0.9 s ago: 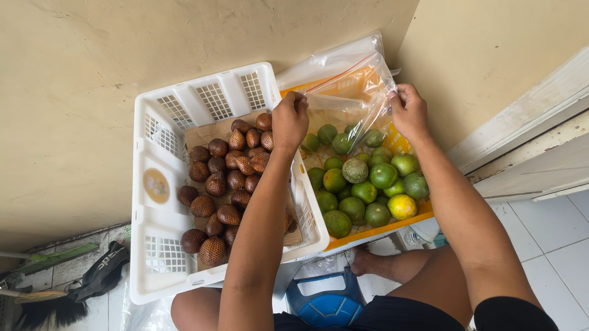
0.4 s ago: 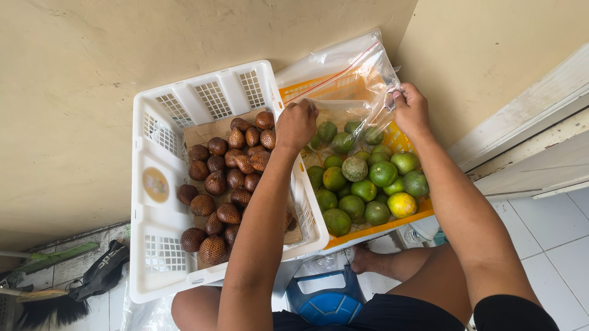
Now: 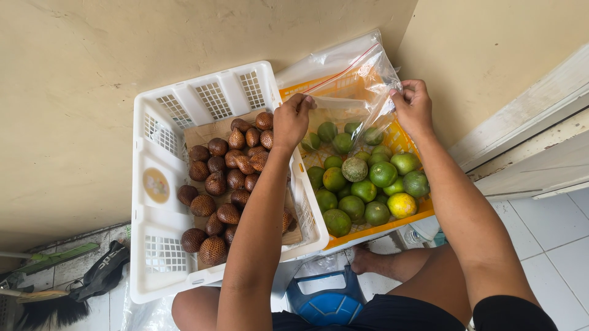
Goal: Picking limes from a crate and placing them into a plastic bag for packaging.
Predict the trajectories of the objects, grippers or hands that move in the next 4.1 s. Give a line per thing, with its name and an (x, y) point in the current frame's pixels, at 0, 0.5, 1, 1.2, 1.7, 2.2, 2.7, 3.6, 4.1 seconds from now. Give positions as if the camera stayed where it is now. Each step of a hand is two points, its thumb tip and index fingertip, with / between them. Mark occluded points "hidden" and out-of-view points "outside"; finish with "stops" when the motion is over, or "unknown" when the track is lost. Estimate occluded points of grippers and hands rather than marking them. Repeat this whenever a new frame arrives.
clear zip bag of limes: (348, 109) (354, 98) (351, 91) (303, 94) (201, 174) (210, 178) stops
left hand: (309, 99)/(313, 104) (293, 85)/(305, 90) (257, 58)/(271, 69) (169, 68)/(191, 78) (92, 170)/(110, 174) (125, 186)/(132, 185) (133, 192)/(129, 182) (131, 192)/(147, 193) (138, 190)/(153, 193)
right hand: (394, 91)/(402, 84) (429, 77)/(430, 76) (472, 36)/(474, 35) (436, 12)/(437, 14) (264, 109)/(262, 108) (272, 120)/(271, 120) (257, 153)/(259, 148) (263, 141)/(260, 139) (254, 142)/(254, 143)

